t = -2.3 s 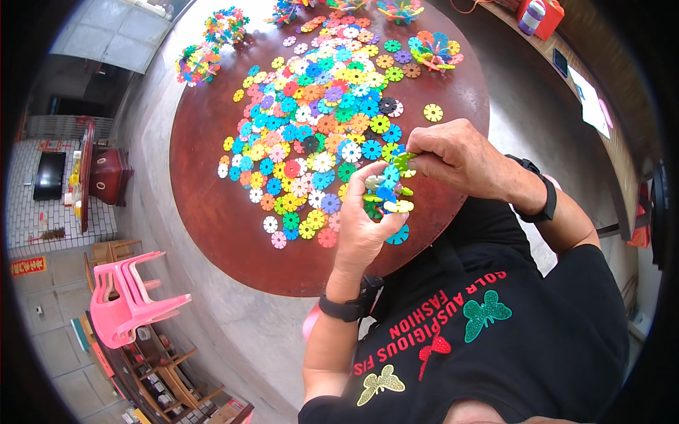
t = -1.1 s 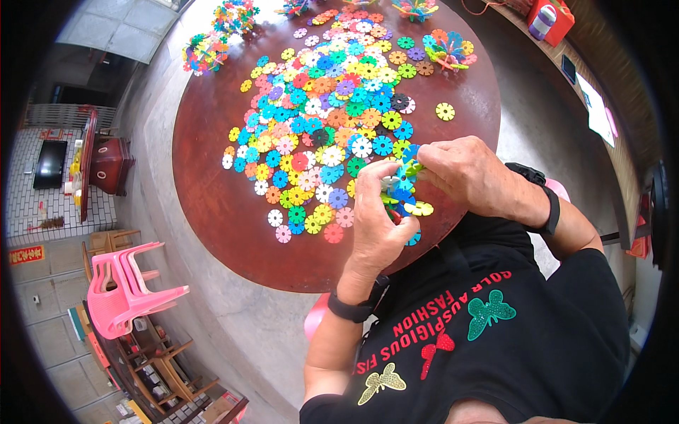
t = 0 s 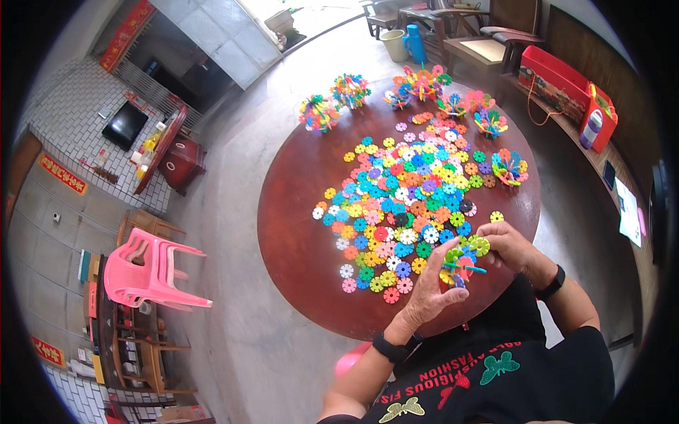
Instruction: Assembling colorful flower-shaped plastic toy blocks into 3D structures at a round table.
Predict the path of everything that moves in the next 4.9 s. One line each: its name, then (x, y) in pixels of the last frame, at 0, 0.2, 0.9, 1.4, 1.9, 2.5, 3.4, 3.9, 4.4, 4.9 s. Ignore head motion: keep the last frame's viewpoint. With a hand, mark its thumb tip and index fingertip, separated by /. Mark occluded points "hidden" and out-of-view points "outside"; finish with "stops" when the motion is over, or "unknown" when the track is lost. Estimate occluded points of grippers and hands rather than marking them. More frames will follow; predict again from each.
multicolored flower-disc structure: (463, 262) (459, 268) (394, 250) (393, 249) (394, 249) (417, 250) (419, 254) (430, 263) (436, 267) (452, 280)
dark blue flower disc: (464, 228) (464, 228) (464, 228) (464, 228) (464, 230) (467, 222) (476, 224) (478, 229) (479, 228) (476, 248)
left hand: (471, 295)/(455, 239) (462, 284)/(459, 245) (361, 245)/(395, 225) (354, 247)/(386, 225) (355, 246)/(389, 224) (381, 245)/(416, 231) (386, 244)/(412, 234) (398, 246)/(423, 239) (409, 245)/(433, 237) (444, 258)/(452, 256)
right hand: (478, 240)/(479, 250) (473, 244)/(473, 255) (455, 284)/(442, 266) (472, 256)/(463, 248) (474, 253)/(471, 242) (480, 230)/(478, 229) (480, 222)/(479, 221) (479, 226)/(475, 226) (480, 226)/(480, 228) (467, 261)/(471, 251)

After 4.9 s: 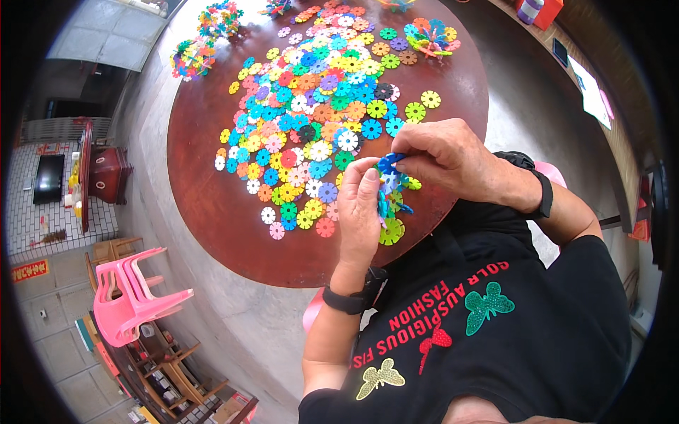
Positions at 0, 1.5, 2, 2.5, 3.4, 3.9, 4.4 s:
multicolored flower-disc structure: (392, 193) (385, 197) (385, 195) (317, 166) (324, 165) (333, 164) (324, 165)
dark blue flower disc: (390, 162) (383, 176) (376, 171) (271, 157) (293, 143) hidden hidden
sky blue flower disc: (396, 127) (396, 127) (396, 127) (395, 128) (399, 160) stops
lime green flower disc: hidden (409, 131) (409, 131) (409, 131) (409, 131) (420, 144) (414, 138)
left hand: (371, 168)/(383, 163) (362, 172)/(368, 168) (352, 171)/(360, 162) (267, 178)/(289, 142) (262, 181)/(304, 137) (298, 170)/(327, 141) (290, 176)/(316, 148)
right hand: (401, 168)/(403, 153) (404, 180)/(418, 171) (398, 167)/(408, 155) (412, 130)/(403, 123) (424, 124)/(413, 109) (429, 144)/(423, 129) (419, 142)/(423, 131)

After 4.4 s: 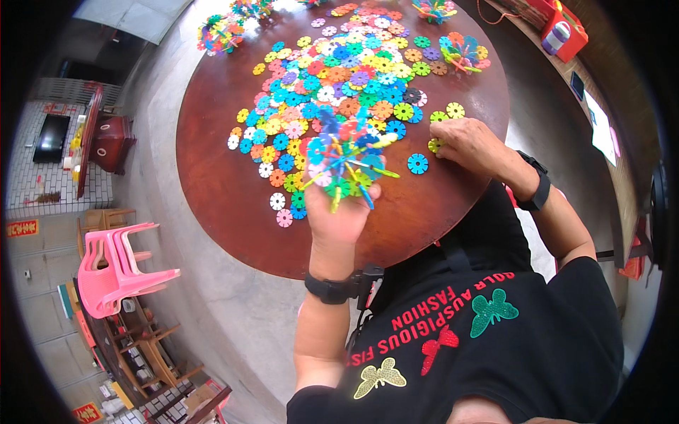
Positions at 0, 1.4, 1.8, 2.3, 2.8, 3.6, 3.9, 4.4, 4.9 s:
multicolored flower-disc structure: (348, 157) (328, 158) (330, 158) (365, 161) (368, 160) (370, 160) (371, 162) (373, 165) (382, 161)
dark blue flower disc: hidden hidden hidden hidden (361, 118) (366, 119) (371, 121) (380, 126) (398, 132)
red flower disc: hidden (400, 131) (400, 128) hidden hidden (420, 142) (421, 145) (419, 125) (411, 159)
left hand: (312, 163)/(342, 139) (299, 166)/(323, 138) (301, 171)/(323, 143) (310, 157)/(362, 136) (319, 155)/(363, 139) (335, 158)/(362, 139) unknown
right hand: (438, 150)/(443, 140) (445, 107)/(430, 98) (425, 139)/(400, 134) (425, 145)/(410, 139) (430, 143)/(420, 138) (426, 143)/(426, 138) (425, 148)/(429, 139) (426, 130)/(428, 121) (419, 166)/(422, 154)

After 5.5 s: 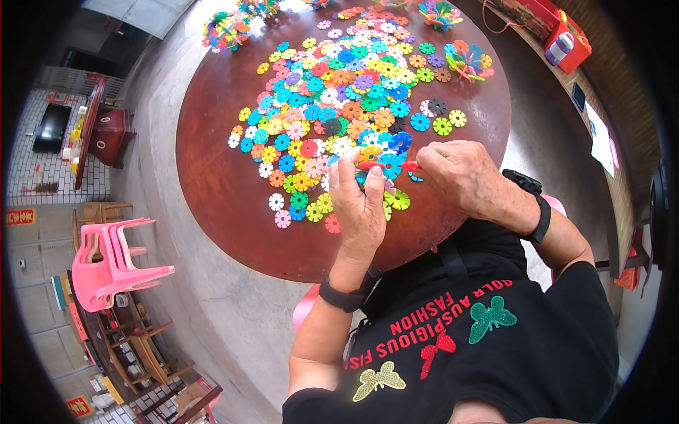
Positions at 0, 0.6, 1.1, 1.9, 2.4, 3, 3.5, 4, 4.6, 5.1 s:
multicolored flower-disc structure: (383, 167) (384, 166) (389, 171) (416, 187) (418, 201) (348, 176) (352, 174) (371, 177) (364, 185) (362, 175)
red flower disc: (411, 165) (410, 165) (404, 171) (425, 153) (422, 155) hidden hidden hidden hidden hidden
sky blue flower disc: (420, 122) (420, 122) (420, 122) (420, 122) (420, 122) (420, 122) (420, 122) (423, 136) (430, 138) (430, 140)
left hand: (370, 169)/(359, 149) (366, 169)/(359, 148) (373, 175)/(370, 157) (396, 185)/(376, 136) (383, 180)/(404, 158) (299, 172)/(343, 143) (301, 172)/(350, 144) (307, 162)/(373, 140) (305, 162)/(373, 145) (301, 162)/(366, 137)
right hand: (423, 173)/(434, 168) (418, 174)/(434, 169) (425, 178)/(429, 174) (428, 149)/(443, 150) (421, 138)/(442, 155) (441, 116)/(440, 108) (429, 124)/(424, 115) (430, 133)/(426, 131) (434, 145)/(428, 130) (438, 148)/(433, 132)

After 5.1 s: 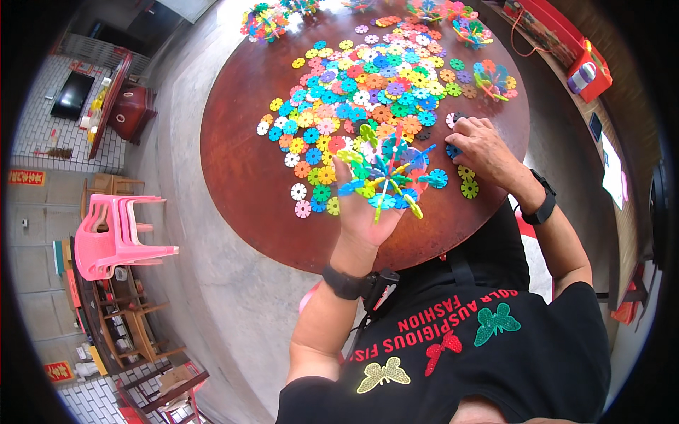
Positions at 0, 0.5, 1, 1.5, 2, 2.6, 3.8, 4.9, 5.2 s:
multicolored flower-disc structure: (386, 175) (385, 174) (387, 164) (371, 160) (385, 157) (395, 165) (381, 165) (437, 197) (435, 208)
sky blue flower disc: (452, 151) (458, 151) (459, 150) (455, 144) (453, 164) (448, 165) hidden (461, 143) (461, 143)
left hand: (330, 156)/(394, 140) (329, 160)/(382, 137) (337, 157)/(382, 140) (333, 161)/(365, 138) (352, 166)/(379, 138) (338, 158)/(391, 137) (344, 152)/(380, 136) (431, 192)/(428, 164) (427, 199)/(435, 184)
right hand: (457, 159)/(454, 144) (459, 160)/(459, 143) (459, 157)/(459, 143) (460, 142)/(453, 134) (457, 170)/(458, 160) (454, 174)/(454, 159) (422, 130)/(425, 123) (439, 182)/(441, 172) (443, 189)/(439, 175)

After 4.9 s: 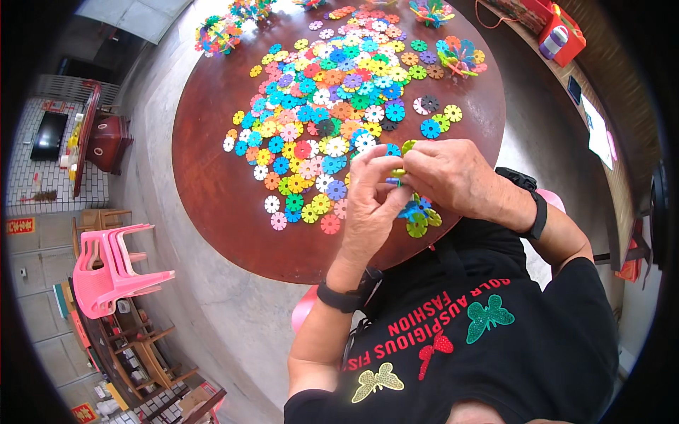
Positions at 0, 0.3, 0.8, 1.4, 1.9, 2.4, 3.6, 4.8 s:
multicolored flower-disc structure: (412, 191) (411, 203) (399, 184) (410, 183) (408, 186) (410, 188) (410, 170) (400, 180)
orange flower disc: hidden hidden hidden (400, 169) (395, 177) (401, 160) (415, 153) (401, 155)
left hand: (405, 185)/(397, 157) (402, 192)/(409, 176) (375, 180)/(360, 147) (406, 186)/(386, 163) (408, 182)/(396, 157) (406, 183)/(392, 154) (387, 171)/(384, 163) (377, 174)/(374, 171)
right hand: (412, 174)/(412, 164) (416, 182)/(409, 168) (441, 99)/(445, 93) (407, 171)/(411, 164) (414, 185)/(410, 173) (407, 165)/(413, 157) (425, 158)/(428, 151) (420, 161)/(422, 147)

